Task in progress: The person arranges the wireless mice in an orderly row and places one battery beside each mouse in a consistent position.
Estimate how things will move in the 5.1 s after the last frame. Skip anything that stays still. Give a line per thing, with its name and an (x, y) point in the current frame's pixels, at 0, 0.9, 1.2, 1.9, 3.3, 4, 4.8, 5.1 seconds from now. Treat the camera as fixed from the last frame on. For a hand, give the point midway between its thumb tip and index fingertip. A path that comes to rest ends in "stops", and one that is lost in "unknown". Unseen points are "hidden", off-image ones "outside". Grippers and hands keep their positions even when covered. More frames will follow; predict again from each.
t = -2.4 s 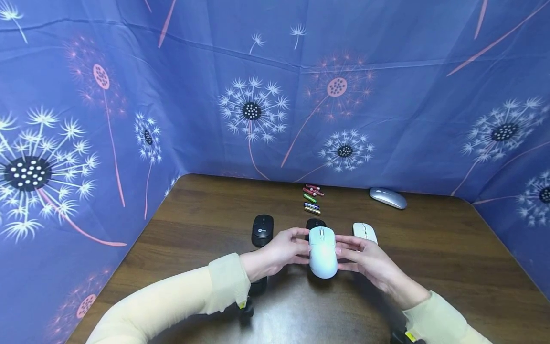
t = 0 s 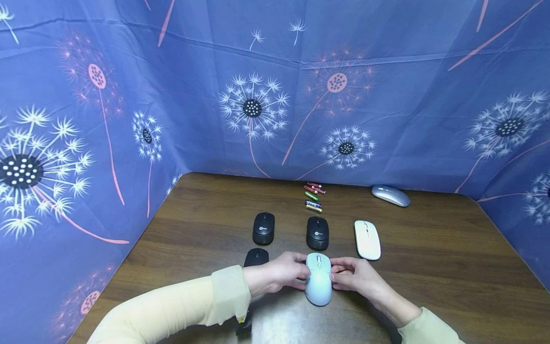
left hand: (316, 271) (318, 272) (317, 268) (334, 232) (366, 192) (373, 198) (372, 201) (372, 202)
right hand: (334, 272) (336, 271) (342, 267) (371, 238) (412, 186) (417, 186) (411, 192) (408, 193)

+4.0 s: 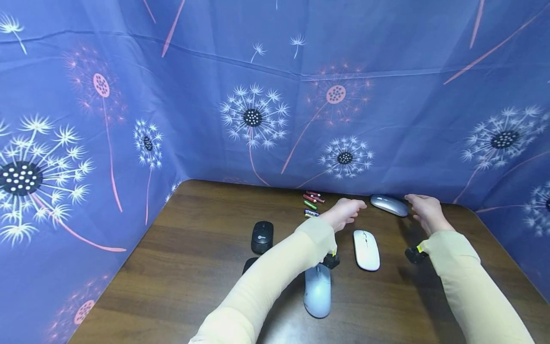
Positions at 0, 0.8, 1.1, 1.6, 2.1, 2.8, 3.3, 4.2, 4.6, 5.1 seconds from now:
slim silver mouse: (389, 205) (388, 205) (388, 205) (384, 205) (380, 209) (374, 213) (373, 214) (371, 211) (370, 208) (373, 205)
left hand: (372, 208) (371, 210) (371, 212) (369, 213) (366, 215) (367, 219) (365, 221) (363, 218) (363, 214) (367, 210)
right hand: (415, 196) (410, 202) (406, 204) (403, 206) (397, 209) (390, 211) (389, 210) (386, 205) (387, 203) (392, 200)

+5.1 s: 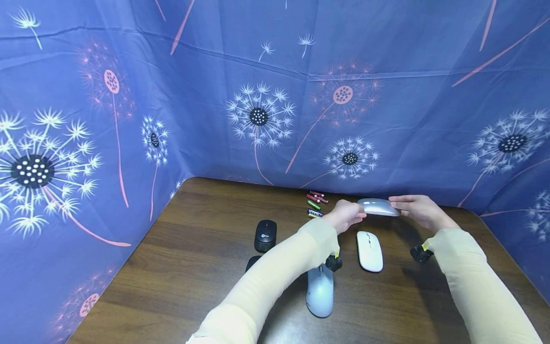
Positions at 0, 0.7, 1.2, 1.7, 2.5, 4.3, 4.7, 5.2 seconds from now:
slim silver mouse: (378, 206) (382, 203) (384, 206) (382, 220) (381, 243) (379, 303) stops
left hand: (371, 211) (371, 206) (369, 207) (364, 218) (361, 233) (372, 287) stops
right hand: (396, 202) (403, 200) (408, 205) (406, 219) (403, 244) (393, 301) stops

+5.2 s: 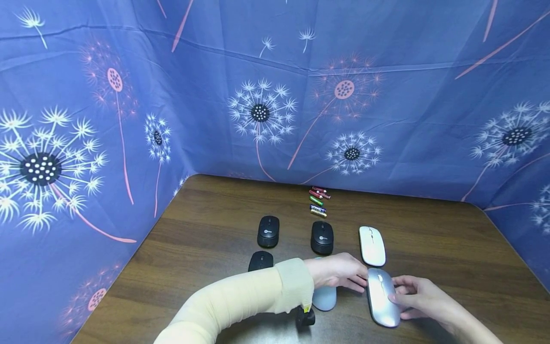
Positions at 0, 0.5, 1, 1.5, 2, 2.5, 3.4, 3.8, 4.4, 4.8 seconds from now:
left hand: (378, 282) (377, 283) (375, 283) (366, 266) (341, 235) (324, 210) (317, 199) (317, 199) (317, 205) (318, 206)
right hand: (399, 294) (397, 292) (396, 292) (403, 279) (385, 247) (368, 215) (350, 205) (349, 207) (344, 211) (341, 210)

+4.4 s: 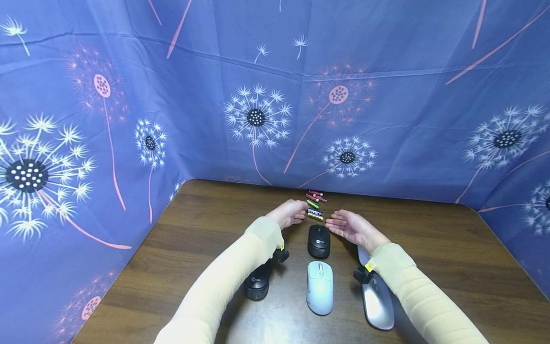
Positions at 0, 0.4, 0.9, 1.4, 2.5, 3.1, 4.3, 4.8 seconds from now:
gold battery: (315, 217) (315, 217) (315, 217) (316, 212) (314, 203) (307, 198) (273, 212) (261, 219)
left hand: (314, 209) (315, 211) (314, 212) (314, 210) (312, 203) (304, 199) (270, 217) (259, 225)
right hand: (341, 215) (338, 214) (337, 215) (335, 213) (330, 203) (322, 196) (288, 208) (274, 214)

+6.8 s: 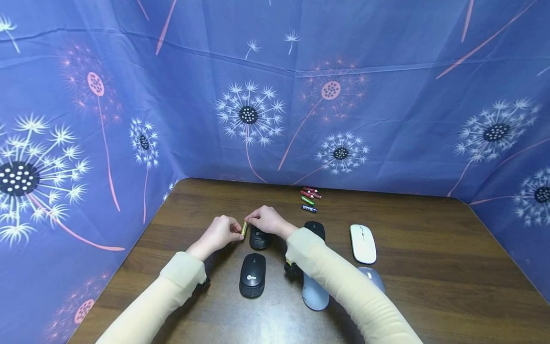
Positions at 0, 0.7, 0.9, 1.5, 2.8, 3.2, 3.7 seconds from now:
left hand: (246, 237) (246, 236) (246, 236) (246, 236) (249, 227) (270, 207) (288, 195)
right hand: (250, 221) (251, 222) (250, 222) (251, 220) (288, 205) (313, 198) (334, 193)

